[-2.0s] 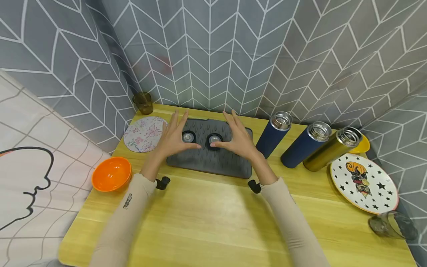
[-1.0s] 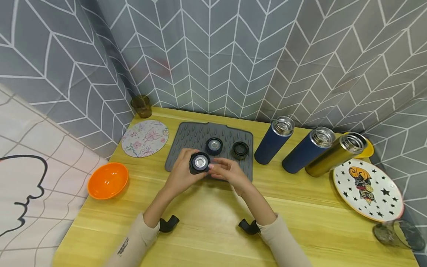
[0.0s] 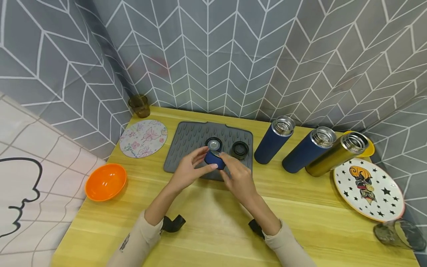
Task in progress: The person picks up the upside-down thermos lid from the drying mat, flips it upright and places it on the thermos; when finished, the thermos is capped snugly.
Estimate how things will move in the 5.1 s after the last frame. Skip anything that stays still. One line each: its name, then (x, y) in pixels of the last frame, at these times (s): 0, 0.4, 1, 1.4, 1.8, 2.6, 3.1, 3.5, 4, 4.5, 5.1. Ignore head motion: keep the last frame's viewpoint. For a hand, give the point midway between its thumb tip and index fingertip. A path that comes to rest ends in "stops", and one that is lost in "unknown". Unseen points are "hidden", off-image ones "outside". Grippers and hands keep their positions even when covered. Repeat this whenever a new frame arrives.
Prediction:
blue lid with silver top: (214, 159) (212, 158) (231, 134) (260, 119) (282, 129) (286, 134) stops
blue thermos bottle: (274, 141) (274, 141) (274, 141) (273, 143) (269, 153) (270, 158) stops
left hand: (210, 156) (215, 159) (235, 134) (263, 119) (285, 129) (287, 130) (285, 132) (285, 131) (286, 131) (287, 131) (288, 135)
right hand: (217, 163) (218, 161) (278, 139) (276, 128) (276, 138) stops

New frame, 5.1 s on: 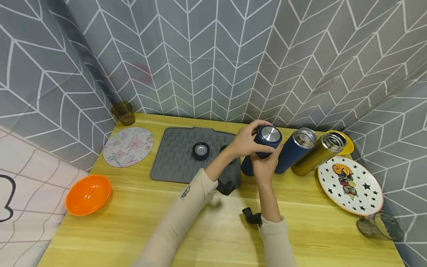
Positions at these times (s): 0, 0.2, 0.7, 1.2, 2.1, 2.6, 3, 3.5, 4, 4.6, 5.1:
blue lid with silver top: (269, 136) (268, 136) (268, 134) (267, 116) stops
blue lid with black top: (200, 151) (200, 151) (200, 151) (200, 151) (199, 156) (204, 167) (214, 162) (209, 167) (207, 169) (219, 144) (228, 142)
blue thermos bottle: (256, 159) (253, 157) (252, 155) (254, 139) (251, 137) stops
left hand: (271, 137) (271, 137) (255, 136) (194, 148) (201, 155) (208, 168) (208, 164) (211, 165) (215, 170) (225, 145) (234, 142)
right hand: (262, 141) (261, 140) (262, 136) (260, 121) (236, 155) (207, 169) (212, 166) (212, 169) (213, 172) (282, 140) (295, 142)

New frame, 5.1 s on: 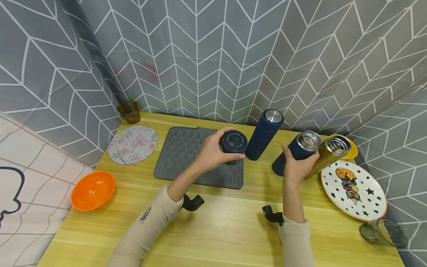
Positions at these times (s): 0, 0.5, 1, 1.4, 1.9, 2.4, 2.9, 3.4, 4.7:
blue lid with black top: (234, 142) (248, 143) (282, 143) (276, 144) stops
blue thermos bottle: (296, 152) (269, 159) (264, 167) stops
left hand: (239, 143) (254, 144) (286, 143) (280, 144) (281, 141) (280, 144) (277, 144) (275, 144) (274, 143)
right hand: (299, 144) (270, 152) (266, 155) stops

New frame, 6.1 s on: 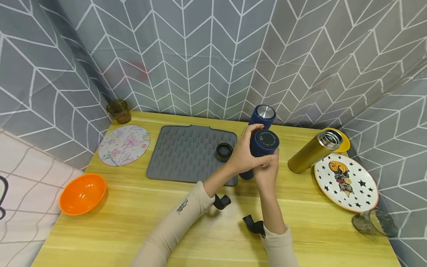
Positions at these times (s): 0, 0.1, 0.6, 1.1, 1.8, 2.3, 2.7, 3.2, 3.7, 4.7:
blue lid with black top: (265, 142) (265, 141) (265, 144) (283, 140) (289, 124) stops
gold thermos lid: (224, 152) (224, 152) (224, 152) (224, 152) (225, 151) (222, 157) (226, 168) (228, 164) (223, 165) (228, 147)
blue thermos bottle: (255, 164) (255, 163) (253, 162) (266, 153) (276, 142) (277, 139) stops
left hand: (266, 140) (267, 141) (270, 144) (243, 140) (225, 151) (225, 158) (229, 169) (227, 164) (229, 167) (232, 147)
right hand: (257, 149) (257, 149) (257, 150) (270, 146) (279, 133) (262, 153) (230, 167) (229, 169) (227, 172) (318, 143)

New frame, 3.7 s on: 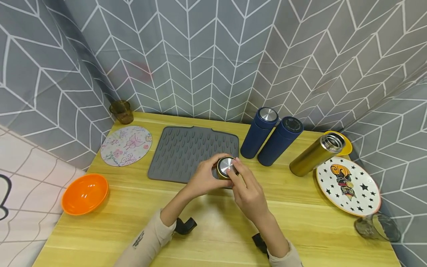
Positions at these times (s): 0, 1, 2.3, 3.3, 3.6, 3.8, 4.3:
gold thermos lid: (226, 168) (231, 149) (275, 150) stops
gold thermos bottle: (316, 154) (314, 158) (259, 174) stops
left hand: (231, 170) (235, 149) (278, 150) stops
right hand: (229, 174) (320, 146) (265, 162) stops

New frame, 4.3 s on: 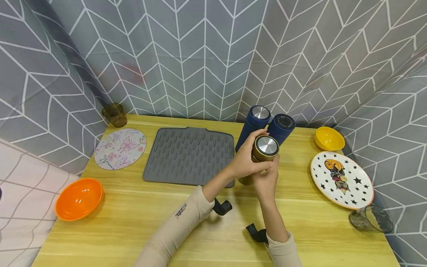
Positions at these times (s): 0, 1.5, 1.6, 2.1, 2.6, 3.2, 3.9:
gold thermos lid: (266, 148) (264, 148) (264, 148) (264, 148) (263, 148) (264, 149) (277, 152)
gold thermos bottle: (253, 173) (252, 173) (252, 174) (252, 173) (252, 174) (252, 175) (263, 168)
left hand: (268, 146) (266, 147) (267, 147) (264, 146) (266, 147) (265, 146) (258, 151)
right hand: (258, 159) (257, 158) (256, 158) (257, 158) (256, 159) (256, 158) (267, 158)

